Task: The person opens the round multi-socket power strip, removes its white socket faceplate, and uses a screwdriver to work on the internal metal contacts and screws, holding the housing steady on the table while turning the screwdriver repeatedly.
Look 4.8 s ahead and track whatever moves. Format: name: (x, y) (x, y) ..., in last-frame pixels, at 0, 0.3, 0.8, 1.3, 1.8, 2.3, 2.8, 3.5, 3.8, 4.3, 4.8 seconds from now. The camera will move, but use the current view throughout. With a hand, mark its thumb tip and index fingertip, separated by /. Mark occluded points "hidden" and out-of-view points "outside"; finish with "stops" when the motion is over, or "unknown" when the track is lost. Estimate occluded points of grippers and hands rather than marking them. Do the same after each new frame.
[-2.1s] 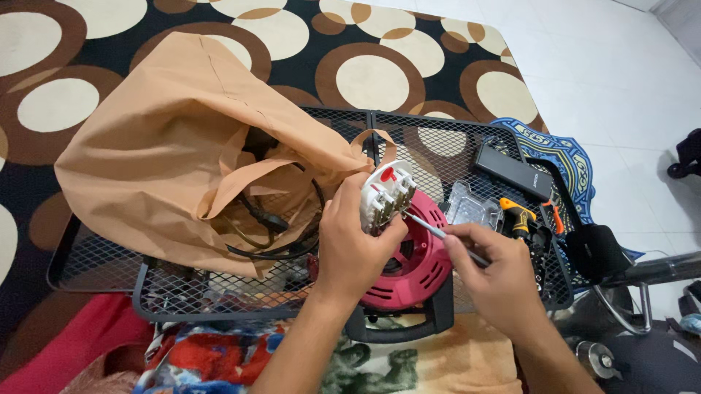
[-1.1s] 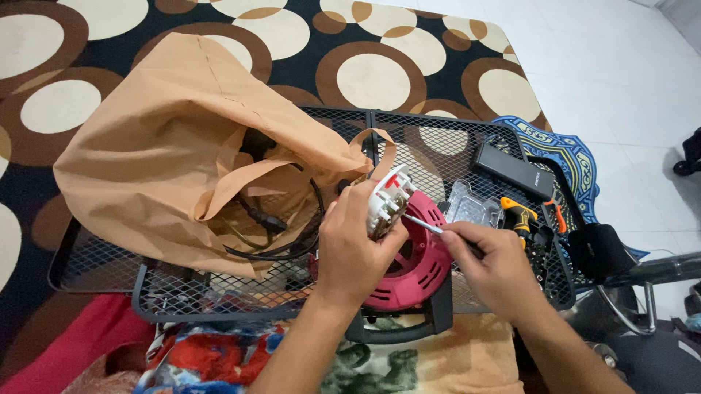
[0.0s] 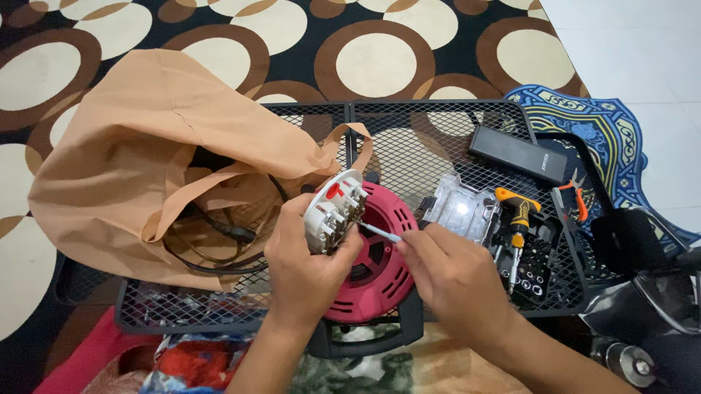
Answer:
white round socket faceplate: (335, 211) (337, 211) (340, 207) (351, 203) (351, 201) (345, 199) (341, 202) (341, 205) (338, 208) (343, 208) (345, 203)
slim silver screwdriver with dark handle: (396, 239) (399, 239) (405, 239) (416, 234) (423, 229) (413, 228) (408, 229) (404, 230) (396, 232) (406, 234) (410, 232)
left hand: (355, 227)/(318, 194) (356, 226)/(321, 193) (358, 223)/(324, 186) (366, 224)/(334, 189) (367, 218)/(334, 182) (363, 217)/(329, 181) (360, 220)/(327, 186) (360, 221)/(324, 185) (356, 224)/(320, 188) (360, 225)/(328, 193) (362, 223)/(328, 188)
right hand: (399, 251)/(406, 244) (401, 253)/(408, 235) (409, 250)/(412, 240) (421, 245)/(425, 234) (428, 232)/(438, 237) (410, 236)/(420, 227) (411, 243)/(418, 230) (409, 241)/(409, 225) (402, 249)/(402, 229) (412, 243)/(418, 234) (413, 242)/(421, 235)

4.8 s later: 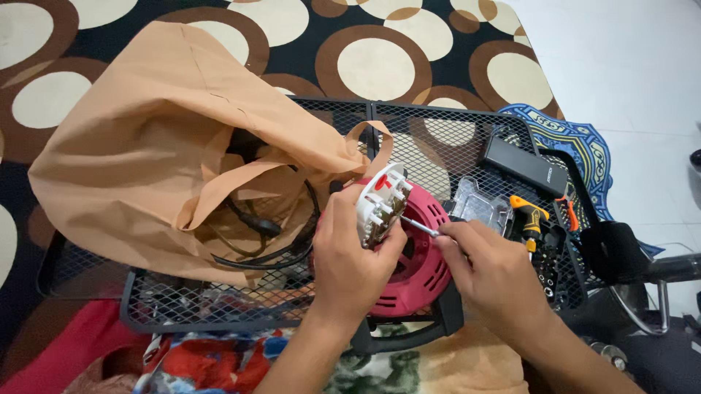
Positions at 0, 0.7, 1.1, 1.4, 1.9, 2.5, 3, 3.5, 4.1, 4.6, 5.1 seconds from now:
white round socket faceplate: (382, 202) (380, 198) (381, 198) (384, 198) (389, 198) (389, 199) (382, 199) (369, 205) (368, 205) (384, 201) (388, 200)
slim silver screwdriver with dark handle: (435, 234) (439, 230) (439, 228) (441, 230) (446, 230) (445, 231) (437, 232) (425, 235) (426, 231) (433, 213) (427, 211)
left hand: (396, 223)/(368, 185) (397, 217)/(366, 185) (399, 217)/(366, 183) (401, 215)/(369, 181) (403, 219)/(373, 183) (406, 219)/(374, 183) (398, 219)/(367, 183) (387, 221)/(352, 188) (387, 222)/(351, 190) (401, 224)/(365, 183) (402, 227)/(368, 181)
right hand: (438, 244)/(444, 237) (438, 242)/(447, 232) (445, 237)/(451, 230) (444, 243)/(452, 229) (444, 243)/(460, 234) (447, 234)/(453, 230) (442, 233)/(445, 232) (429, 235)/(432, 230) (425, 241)/(433, 231) (412, 227)/(418, 213) (414, 220)/(416, 214)

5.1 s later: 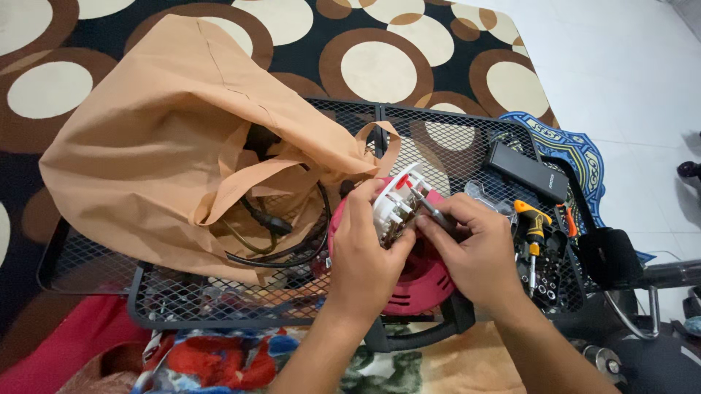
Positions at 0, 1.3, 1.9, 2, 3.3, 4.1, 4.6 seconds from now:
white round socket faceplate: (399, 201) (398, 202) (383, 202) (383, 203) (414, 201) (403, 205) (402, 203)
slim silver screwdriver with dark handle: (435, 213) (433, 213) (414, 215) (414, 216) (446, 212) (430, 216) (431, 216)
left hand: (411, 229)/(380, 182) (406, 227)/(382, 181) (395, 226)/(367, 187) (395, 228)/(367, 187) (417, 230)/(401, 192) (406, 232)/(389, 195) (408, 234)/(389, 197)
right hand: (422, 222)/(425, 216) (418, 219)/(419, 213) (405, 222)/(411, 215) (404, 223)/(411, 215) (429, 219)/(433, 216) (417, 227)/(423, 220) (421, 222)/(424, 218)

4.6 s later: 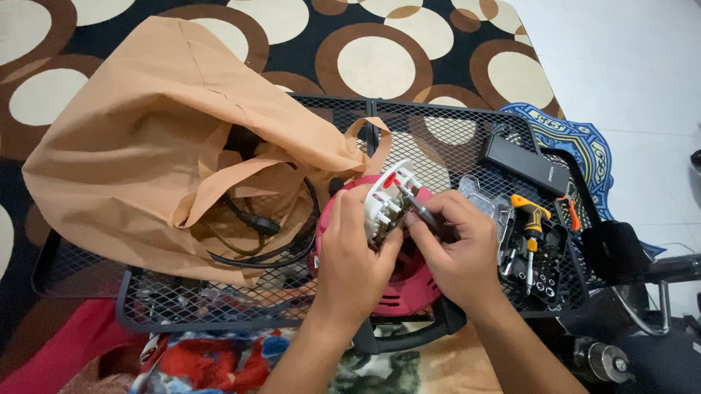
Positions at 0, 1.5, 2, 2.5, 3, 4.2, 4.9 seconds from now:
white round socket faceplate: (391, 199) (394, 199) (391, 198) (391, 197) (377, 197) (373, 190) (379, 187)
slim silver screwdriver with dark handle: (423, 212) (426, 210) (423, 210) (429, 217) (503, 211) (426, 241) (434, 236)
left hand: (398, 231)/(377, 194) (401, 229)/(380, 190) (399, 228)/(373, 196) (402, 225)/(376, 193) (396, 220)/(364, 183) (361, 202)/(361, 181) (370, 200)/(370, 177)
right hand: (413, 219)/(416, 215) (412, 216)/(419, 208) (414, 215)/(418, 207) (419, 221)/(426, 216) (492, 221)/(499, 210) (434, 256)/(423, 233) (442, 249)/(433, 228)

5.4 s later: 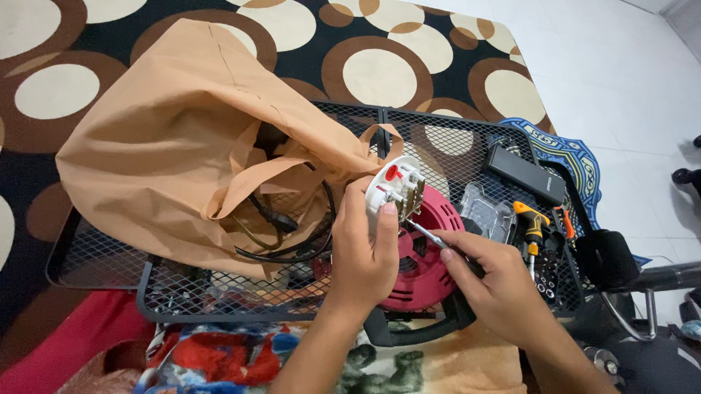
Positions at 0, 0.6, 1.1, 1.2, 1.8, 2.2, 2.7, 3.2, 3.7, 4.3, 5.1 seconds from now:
slim silver screwdriver with dark handle: (439, 241) (446, 246) (441, 240) (438, 242) (428, 242) (441, 239) (447, 233) (446, 234) (448, 233) (452, 230) (440, 242)
left hand: (389, 201)/(386, 181) (403, 215)/(394, 181) (401, 213)/(391, 176) (400, 213)/(391, 179) (394, 215)/(387, 184) (389, 206)/(384, 175) (401, 208)/(393, 170) (391, 206)/(384, 176) (392, 204)/(384, 173) (395, 205)/(387, 171) (392, 215)/(385, 182)
right hand: (446, 255)/(437, 236) (458, 248)/(443, 260) (447, 249)/(448, 238) (444, 255)/(446, 239) (435, 245)/(431, 255) (442, 255)/(448, 236) (453, 234)/(460, 241) (452, 245)/(456, 237) (450, 243)/(459, 237) (457, 243)/(468, 236) (451, 248)/(451, 243)

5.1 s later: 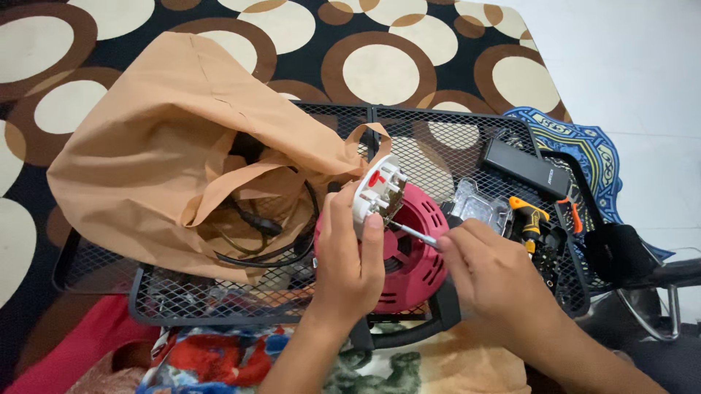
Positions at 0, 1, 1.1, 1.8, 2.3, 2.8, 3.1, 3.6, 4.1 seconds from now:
slim silver screwdriver with dark handle: (429, 241) (442, 233) (443, 232) (439, 234) (430, 242) (404, 227) (409, 222) (417, 220) (418, 218)
left hand: (373, 215)/(367, 182) (383, 212)/(371, 170) (382, 212)/(372, 168) (385, 212)/(372, 172) (389, 224)/(358, 184) (381, 221)/(355, 185) (386, 220)/(361, 183) stops
right hand: (440, 246)/(440, 241) (443, 245)/(456, 237) (442, 245)/(460, 235) (443, 240)/(446, 231) (424, 256)/(434, 231) (394, 238)/(400, 221) (398, 229)/(403, 220) (406, 228)/(410, 220) (403, 226)/(404, 222)

